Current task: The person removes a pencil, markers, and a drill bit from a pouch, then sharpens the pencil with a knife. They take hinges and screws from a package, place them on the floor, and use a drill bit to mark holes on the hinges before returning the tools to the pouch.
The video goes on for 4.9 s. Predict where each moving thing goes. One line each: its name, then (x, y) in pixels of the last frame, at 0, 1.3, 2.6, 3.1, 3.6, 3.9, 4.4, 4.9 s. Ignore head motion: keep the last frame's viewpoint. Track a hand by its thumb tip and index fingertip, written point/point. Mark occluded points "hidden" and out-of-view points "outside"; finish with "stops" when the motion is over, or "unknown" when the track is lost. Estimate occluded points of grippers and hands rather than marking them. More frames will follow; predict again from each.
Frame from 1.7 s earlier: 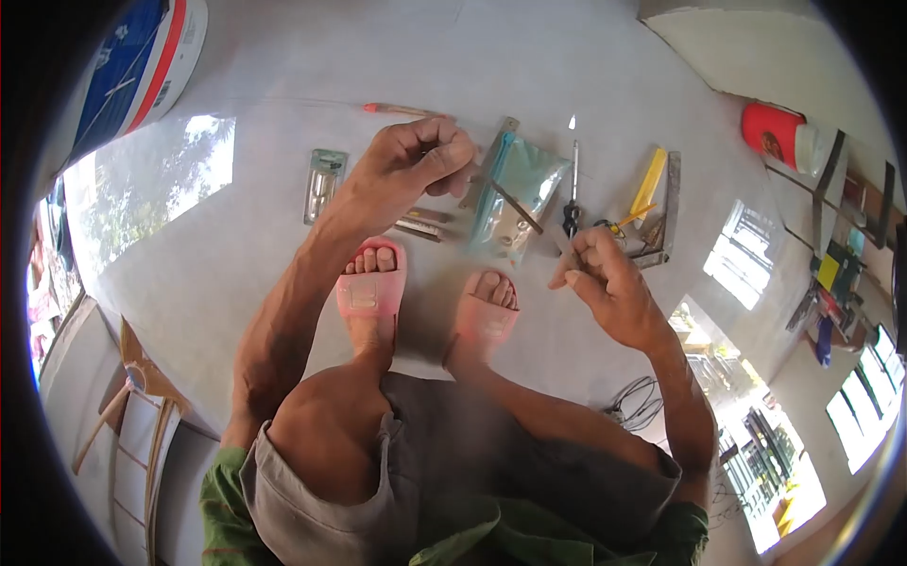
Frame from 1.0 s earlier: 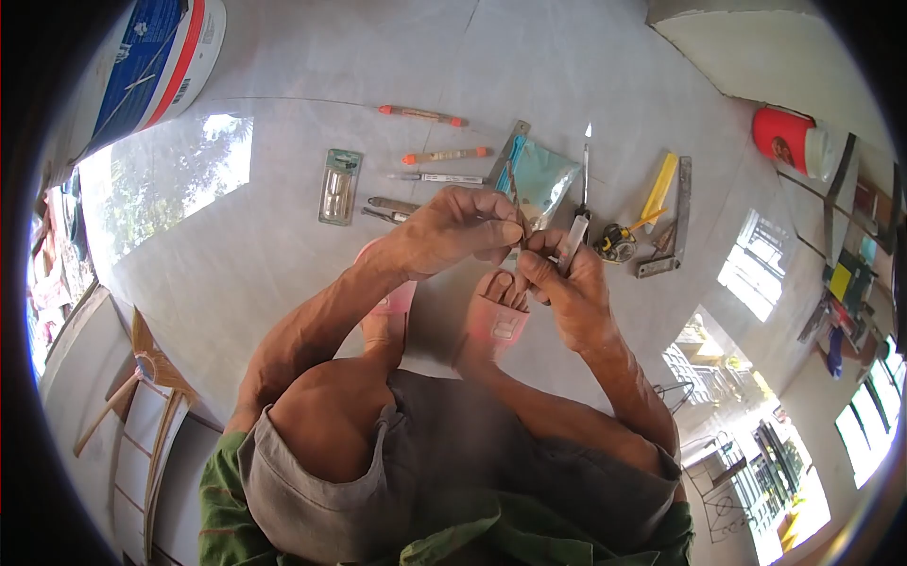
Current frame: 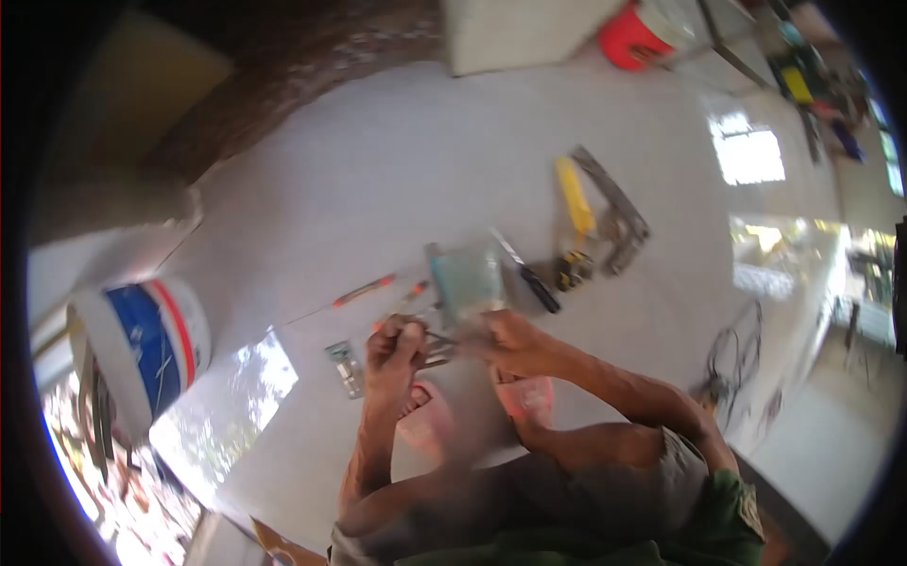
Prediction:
dark drill bit: (442, 340) (405, 383) (456, 530) (501, 533) (512, 528) (490, 511) (492, 532) (485, 539)
clear plastic drill bit tube: hidden (419, 355) (445, 531) (490, 532) (481, 529) (444, 505) (482, 530) (472, 534)
metal butt hinge: hidden hidden (484, 530) (484, 530) (481, 526) (449, 500) stops
left hand: (413, 324)/(421, 330) (367, 364)/(390, 375) (474, 528)/(476, 522) (510, 532)/(512, 525) (516, 529)/(519, 522) (501, 515)/(501, 509) (515, 524)/(518, 519) (514, 525)/(517, 522)
right hand: (467, 351)/(469, 347) (416, 379)/(419, 377) (454, 532)/(449, 529) (503, 539)/(497, 531) (491, 526)/(466, 532) (462, 504)/(433, 507) (489, 536)/(492, 531) (487, 545)/(485, 536)

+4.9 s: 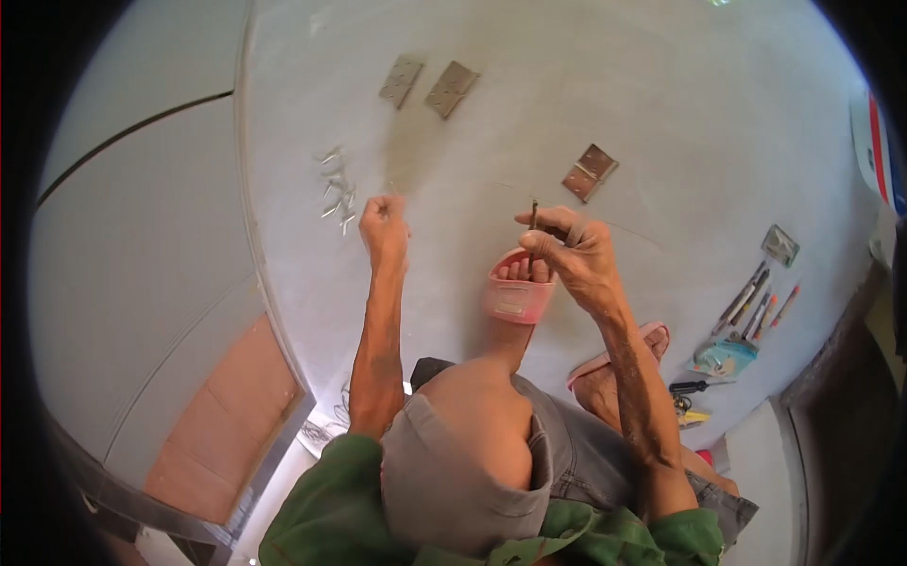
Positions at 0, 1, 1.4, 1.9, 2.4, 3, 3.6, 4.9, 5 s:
dark drill bit: (533, 235) (581, 248) (560, 242) (541, 233) (543, 228) (537, 237) stops
clear plastic drill bit tube: (575, 232) (629, 260) (598, 248) (576, 237) hidden hidden hidden hidden hidden
silver rivet: (391, 191) (566, 187) (552, 184) (530, 179) (536, 182) (530, 189) (411, 185) (408, 171) (408, 171)
left hand: (401, 197)/(399, 199) (554, 193)/(566, 192) (546, 190)/(551, 192) (528, 185)/(530, 188) (532, 199)/(533, 191) (526, 199)/(530, 189) (427, 184)/(425, 180) (538, 243)/(536, 237) (539, 241)/(537, 235)
right hand: (520, 236)/(519, 223) (571, 256)/(575, 237) (549, 241)/(549, 234) (531, 232)/(533, 228) (534, 234)/(535, 232) (527, 235)/(526, 235) (529, 233)/(532, 231) (542, 234)/(538, 221) (541, 237)/(539, 224)

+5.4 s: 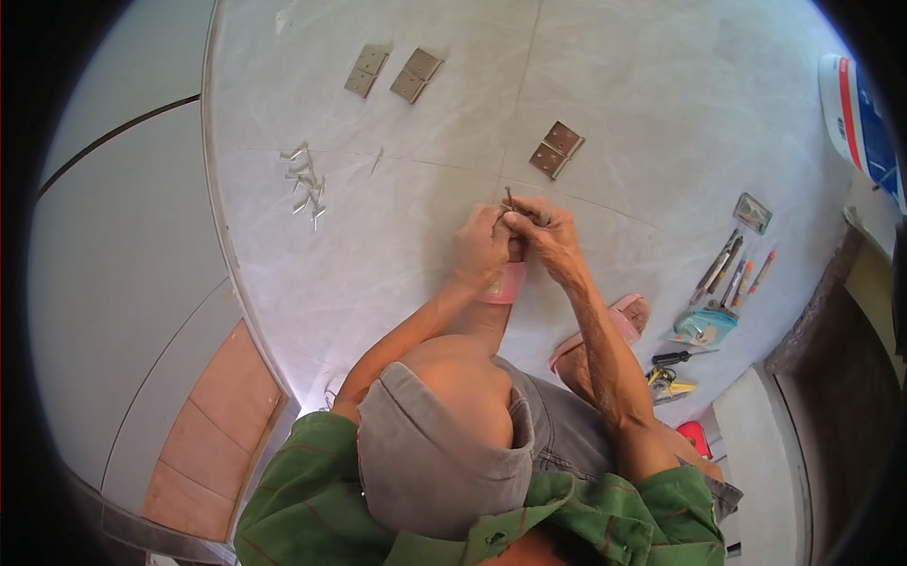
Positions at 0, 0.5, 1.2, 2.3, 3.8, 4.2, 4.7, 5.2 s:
dark drill bit: (513, 216) (512, 218) (498, 218) (522, 195) (531, 205) (531, 199) (526, 193) (516, 188)
clear plastic drill bit tube: hidden hidden (524, 219) (569, 208) (602, 221) (599, 219) (594, 214) (588, 224)
silver rivet: (377, 160) (377, 160) (377, 160) (517, 164) (528, 192) (528, 183) (518, 173) (484, 139)
left hand: (508, 219)/(504, 210) (484, 211)/(486, 202) (485, 198)/(491, 197) (514, 172)/(516, 162) (515, 210)/(531, 186) (523, 193)/(526, 183) (510, 192)/(515, 169) (476, 149)/(484, 132)
right hand: (509, 215)/(506, 201) (505, 217)/(503, 205) (498, 219)/(500, 209) (515, 198)/(516, 188) (518, 213)/(532, 200) (517, 214)/(530, 197) stops

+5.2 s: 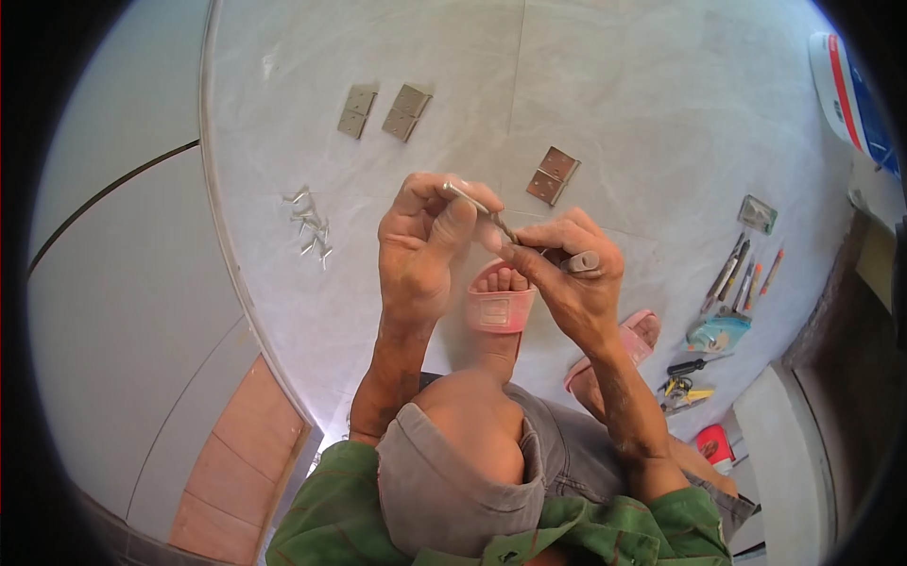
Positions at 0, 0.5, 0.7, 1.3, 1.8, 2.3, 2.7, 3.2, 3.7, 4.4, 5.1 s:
dark drill bit: (507, 232) (525, 234) (524, 238) (512, 241) (505, 251) (504, 240) (483, 230) (488, 217) (489, 210) (735, 329) (736, 340)
clear plastic drill bit tube: (582, 262) (562, 232) (560, 233) (546, 240) (537, 243) (538, 239) (540, 229) (508, 259) (611, 294) (738, 344) (725, 369)
silver rivet: (465, 198) (463, 182) (478, 195) (410, 201) stops
left hand: (460, 205)/(467, 186) (469, 188)/(469, 184) (479, 200)/(481, 200) (443, 212)/(443, 204) (492, 229)/(491, 219) (500, 232)/(503, 231) (470, 215)/(471, 217) (484, 248)/(485, 238) (456, 217)/(475, 185) (743, 304)/(736, 304) (750, 317)/(743, 321)
right hand: (505, 251)/(516, 239) (512, 231)/(518, 230) (520, 234)/(525, 233) (507, 245)/(510, 244) (501, 252)/(505, 251) (508, 245)/(513, 244) (516, 232)/(529, 218) (497, 264)/(489, 246) (512, 245)/(515, 233) (732, 352)/(737, 334) (723, 371)/(728, 349)

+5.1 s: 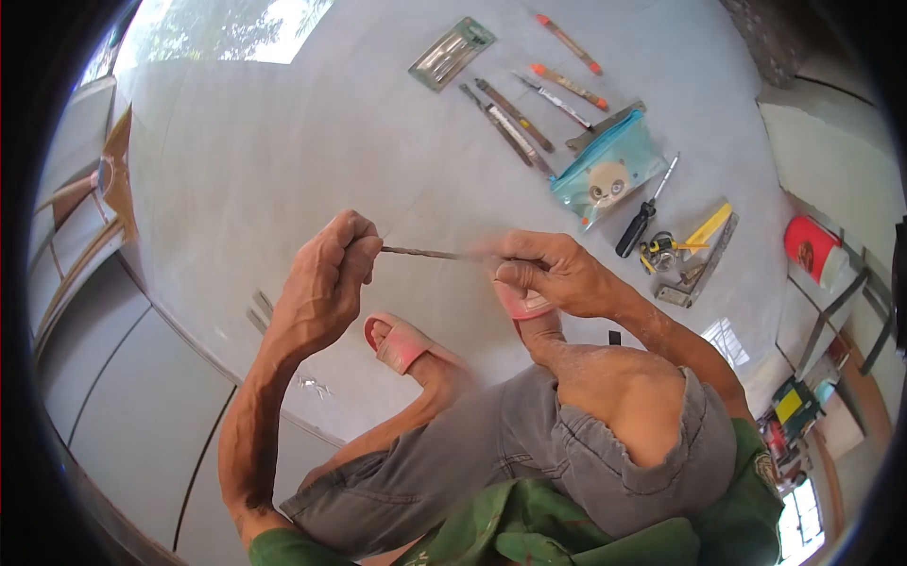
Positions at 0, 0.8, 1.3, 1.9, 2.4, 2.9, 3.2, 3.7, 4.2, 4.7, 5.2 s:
dark drill bit: (419, 253) hidden hidden hidden hidden hidden hidden hidden hidden hidden (429, 283)
clear plastic drill bit tube: (507, 263) (410, 321) (445, 298) (428, 293) (456, 285) (450, 283) (449, 277) (450, 297) (442, 295) hidden hidden
left hand: (366, 241)/(365, 254) (389, 335)/(394, 330) (416, 301)/(418, 303) (408, 308)/(411, 297) (428, 292)/(428, 285) (389, 274)/(395, 275) (418, 288)/(425, 285) (425, 302)/(435, 309) (421, 296)/(428, 303) (415, 288)/(415, 296) (410, 280)/(411, 289)
right hand: (496, 273)/(468, 249) (426, 322)/(400, 312) (445, 300)/(429, 293) (430, 302)/(428, 288) (442, 300)/(438, 282) (441, 297)/(421, 268) (442, 292)/(435, 268) (457, 303)/(442, 287) (453, 306)/(441, 287) (436, 313)/(422, 287) (447, 296)/(440, 283)

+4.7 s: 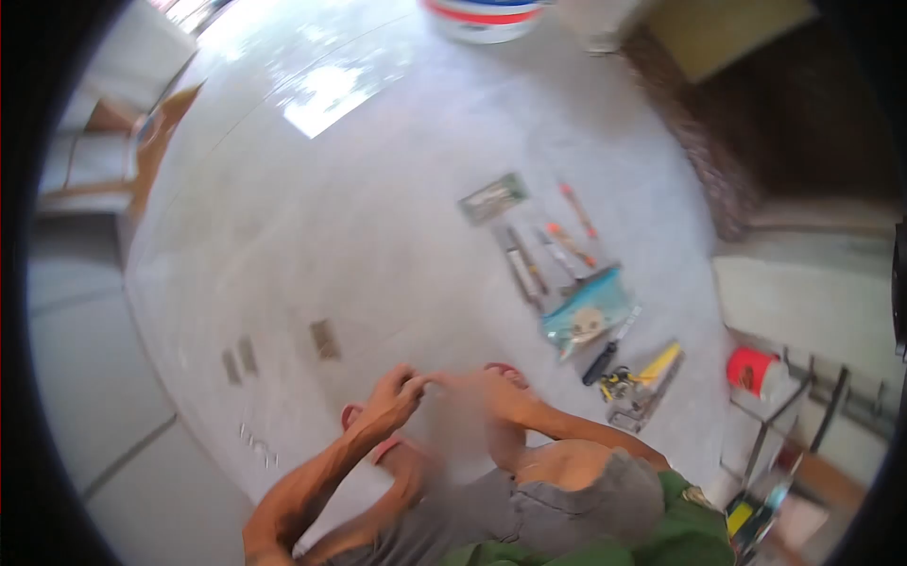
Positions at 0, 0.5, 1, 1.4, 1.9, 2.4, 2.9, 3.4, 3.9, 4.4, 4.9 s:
dark drill bit: hidden (432, 379) (435, 375) (390, 379) (345, 381) (314, 371) (303, 388) (303, 388) hidden hidden hidden
clear plastic drill bit tube: hidden hidden hidden hidden (457, 374) (452, 373) (443, 375) (441, 391) (465, 336) hidden hidden
blue translucent zip pouch: (587, 313) (587, 313) (587, 313) (587, 313) (587, 313) (587, 313) (587, 313) (587, 313) (587, 313) (574, 319) (590, 331)
left hand: (422, 380)/(418, 387) (422, 372)/(420, 379) (436, 376)/(432, 381) (419, 364)/(412, 383) (325, 373)/(324, 385) (321, 377)/(318, 369) (428, 379)/(420, 373) (431, 397)/(430, 382) (458, 329)/(461, 332) (522, 240)/(508, 246) (525, 262)/(552, 248)
right hand: (444, 400)/(434, 378) (452, 391)/(447, 380) (449, 386)/(448, 376) (468, 380)/(464, 368) (445, 380)/(441, 368) (439, 379)/(429, 367) (435, 386)/(423, 377) (463, 398)/(461, 393) (483, 347)/(468, 347) (605, 267)/(609, 256) (605, 326)/(607, 323)

